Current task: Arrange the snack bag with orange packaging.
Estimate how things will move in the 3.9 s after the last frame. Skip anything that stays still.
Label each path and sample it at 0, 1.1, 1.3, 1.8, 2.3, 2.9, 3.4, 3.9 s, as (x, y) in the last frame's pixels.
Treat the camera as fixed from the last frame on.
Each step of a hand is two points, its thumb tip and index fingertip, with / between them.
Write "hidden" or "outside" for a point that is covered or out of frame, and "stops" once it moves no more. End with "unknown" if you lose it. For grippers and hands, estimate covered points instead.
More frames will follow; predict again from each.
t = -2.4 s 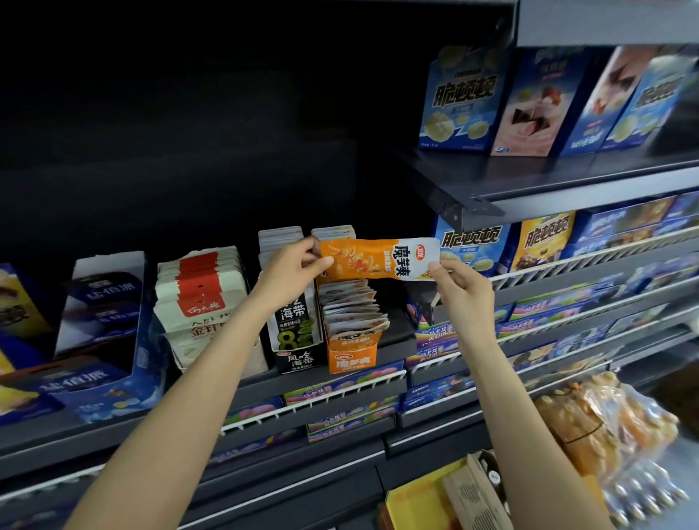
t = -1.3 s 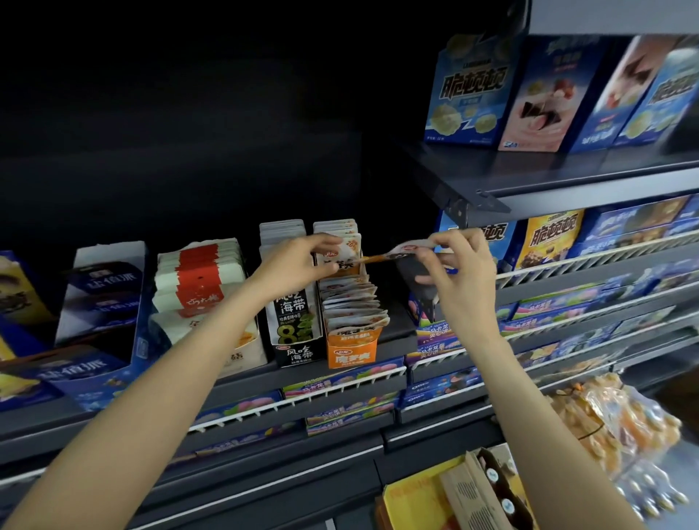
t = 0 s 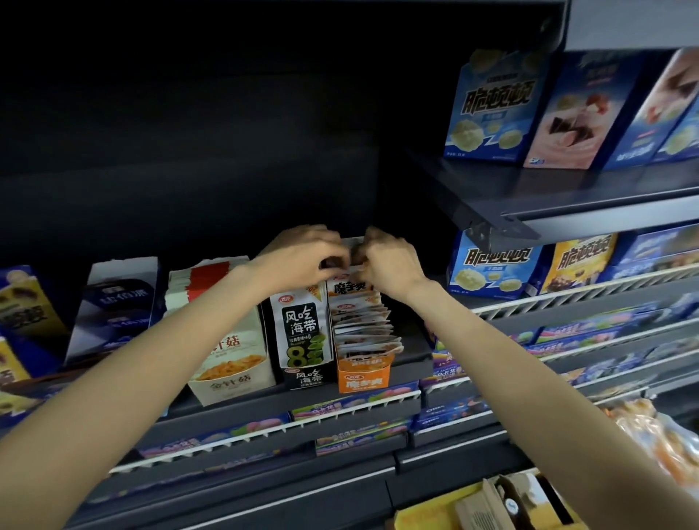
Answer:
orange and white snack packet: hidden (376, 247) (380, 243) (379, 238) (390, 232) (379, 243) (367, 251) (369, 267)
left hand: (342, 268)/(345, 263) (358, 278)/(353, 261) (352, 277)/(349, 268) (350, 276)/(341, 275) (353, 282)/(349, 267) (344, 274)/(344, 260) (333, 269)/(349, 254) (333, 262)/(338, 256)
right hand: (348, 273)/(357, 256) (411, 224)/(408, 226) (427, 220)/(421, 220) (396, 219)/(431, 193) (405, 219)/(412, 200) (397, 231)/(402, 192) (389, 211)/(397, 206) (396, 243)/(396, 230)

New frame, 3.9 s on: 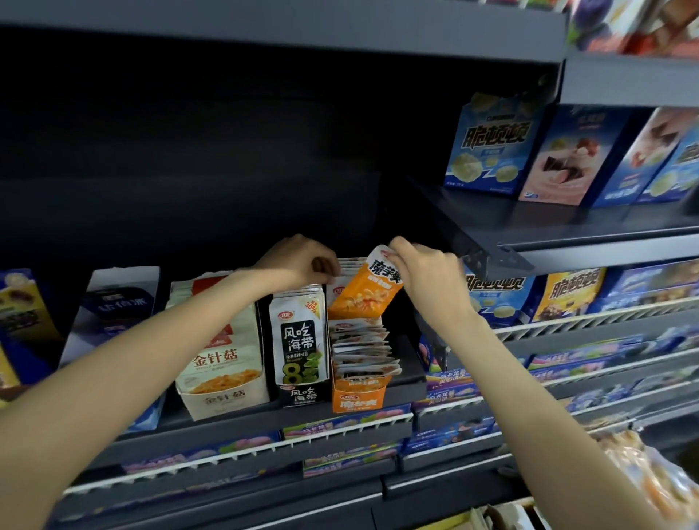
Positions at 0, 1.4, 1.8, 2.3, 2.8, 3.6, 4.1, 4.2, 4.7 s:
orange and white snack packet: (369, 287) (357, 307) (356, 309) (355, 313) stops
orange and white snack packet: hidden hidden (360, 311) (369, 297) (385, 261) (397, 278) (387, 271) (386, 270) (387, 282)
left hand: (332, 280)/(338, 274) (349, 314)/(352, 306) (343, 297)/(347, 297) (355, 293)/(346, 271) (348, 290)/(347, 292) (350, 308)/(351, 278) (348, 298)/(345, 287) (348, 298)/(344, 286) (343, 306)/(356, 296)
right hand: (395, 266)/(396, 253) (368, 288)/(354, 294) (371, 287)/(355, 286) (380, 271)/(383, 270) (426, 221)/(416, 225) (418, 250)/(422, 241) (418, 236)/(427, 208) (419, 238)/(429, 209) (416, 257)/(415, 247)

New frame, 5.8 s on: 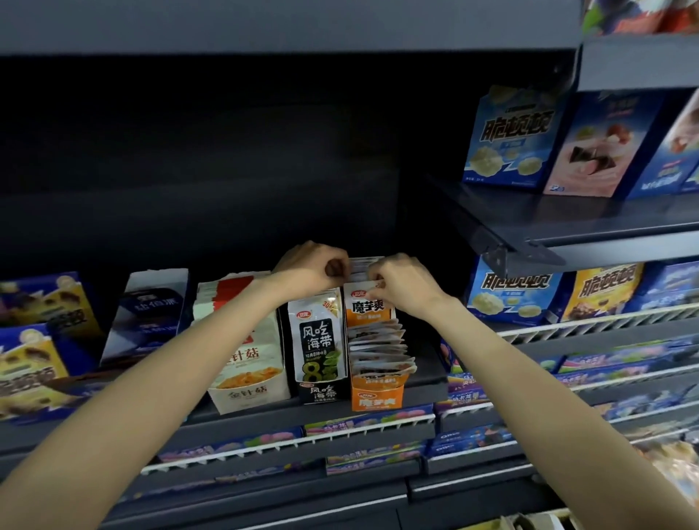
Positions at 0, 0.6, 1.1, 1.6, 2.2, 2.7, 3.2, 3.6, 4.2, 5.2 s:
orange and white snack packet: (368, 305) (369, 322) (369, 322) (369, 322) (369, 322) (369, 322) (369, 322) (369, 322) (369, 322) hidden
orange and white snack packet: hidden hidden hidden (371, 320) (390, 251) (390, 271) (415, 259) (408, 257) (405, 265) (390, 267)
left hand: (344, 279)/(351, 275) (371, 315)/(376, 296) (372, 315)/(377, 295) (368, 304)/(375, 285) (362, 295)/(355, 294) (371, 315)/(361, 298) (366, 309)/(363, 305) (370, 299)/(367, 280) (365, 298)/(368, 300) (361, 294)/(363, 291)
right hand: (364, 291)/(369, 278) (388, 318)/(383, 313) (396, 322)/(381, 311) (377, 315)/(370, 308) (419, 208)/(416, 204) (411, 222)/(417, 235) (437, 219)/(434, 202) (432, 218)/(432, 202) (441, 218)/(420, 226) (404, 218)/(411, 216)

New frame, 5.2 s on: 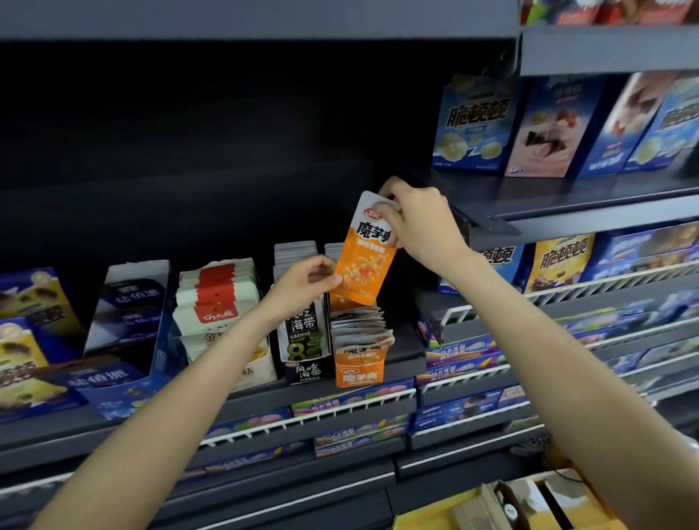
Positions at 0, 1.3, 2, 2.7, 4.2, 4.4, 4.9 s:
orange and white snack packet: (367, 248) (353, 298) (353, 298) (353, 298) (353, 298) (353, 298) hidden
orange and white snack packet: hidden (353, 307) (356, 281) (367, 246) (370, 244) (373, 238) (351, 251)
left hand: (341, 275)/(342, 272) (336, 280)/(339, 275) (344, 294)/(340, 262) (341, 288)/(341, 288) (345, 287)/(341, 276) (358, 284)/(345, 258) (344, 276)/(347, 275)
right hand: (377, 199)/(383, 198) (372, 306)/(361, 291) (370, 267)/(367, 265) (397, 216)/(399, 213) (383, 242)/(381, 233) (384, 236)/(386, 233) (360, 231)/(381, 197)

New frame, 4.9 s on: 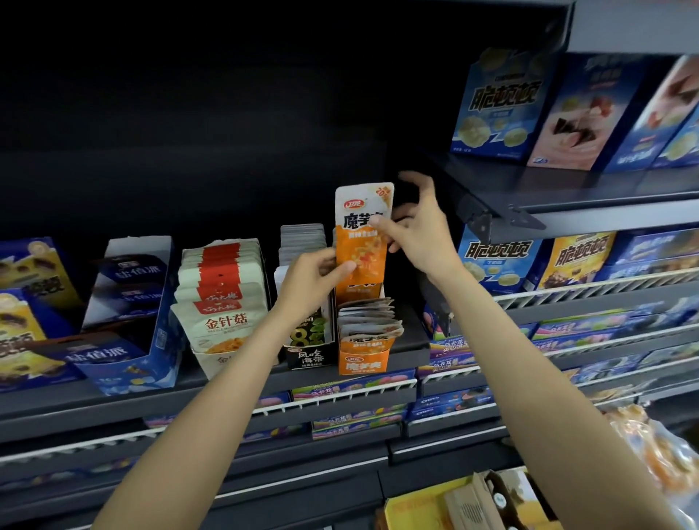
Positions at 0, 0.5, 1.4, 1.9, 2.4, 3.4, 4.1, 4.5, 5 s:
orange and white snack packet: (362, 237) (370, 242) (362, 276) (361, 282) (359, 287) (359, 287) (359, 287) hidden hidden
orange and white snack packet: hidden hidden hidden (369, 263) (368, 226) (384, 222) (390, 231) (367, 242) (360, 274)
left hand: (353, 262)/(356, 261) (344, 273)/(334, 249) (343, 269)/(357, 253) (356, 286)/(347, 254) (353, 273)/(352, 275) (350, 271)/(350, 270) (352, 263)/(351, 254) (348, 268)/(352, 262) (348, 275)/(338, 244)
right hand: (372, 216)/(397, 181) (390, 232)/(389, 222) (388, 265)/(392, 256) (388, 247)/(382, 243) (392, 199)/(400, 202) (393, 225)/(392, 211) (400, 220)/(401, 214) (365, 232)/(392, 194) (361, 265)/(364, 257)

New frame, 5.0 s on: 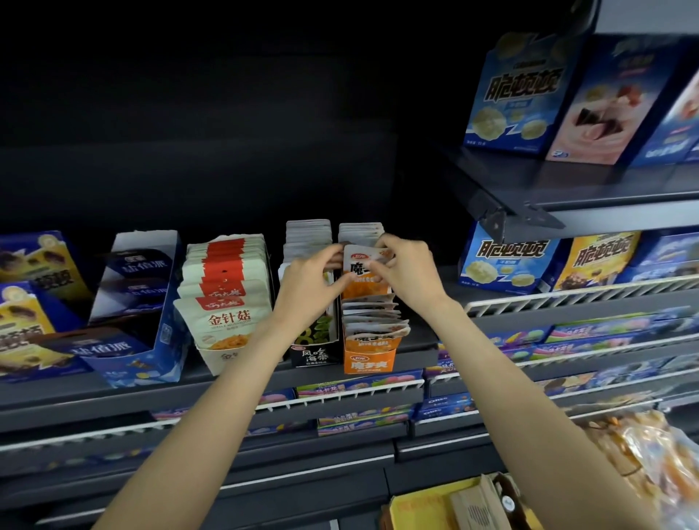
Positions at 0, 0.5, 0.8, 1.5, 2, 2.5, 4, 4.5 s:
orange and white snack packet: hidden hidden (368, 296) (382, 238) (372, 214) (374, 211) (372, 238) (364, 277)
left hand: (353, 273)/(344, 241) (351, 275)/(364, 257) (351, 269)/(363, 255) (361, 280)/(357, 260) (355, 274)/(352, 270) (362, 278)/(364, 268) (358, 269)/(352, 246) (343, 279)/(344, 264)
right hand: (367, 263)/(371, 255) (366, 267)/(377, 245) (397, 287)/(385, 269) (411, 218)/(404, 221) (401, 186)/(401, 191) (350, 232)/(382, 189) (382, 226)/(387, 212) (375, 280)/(380, 275)

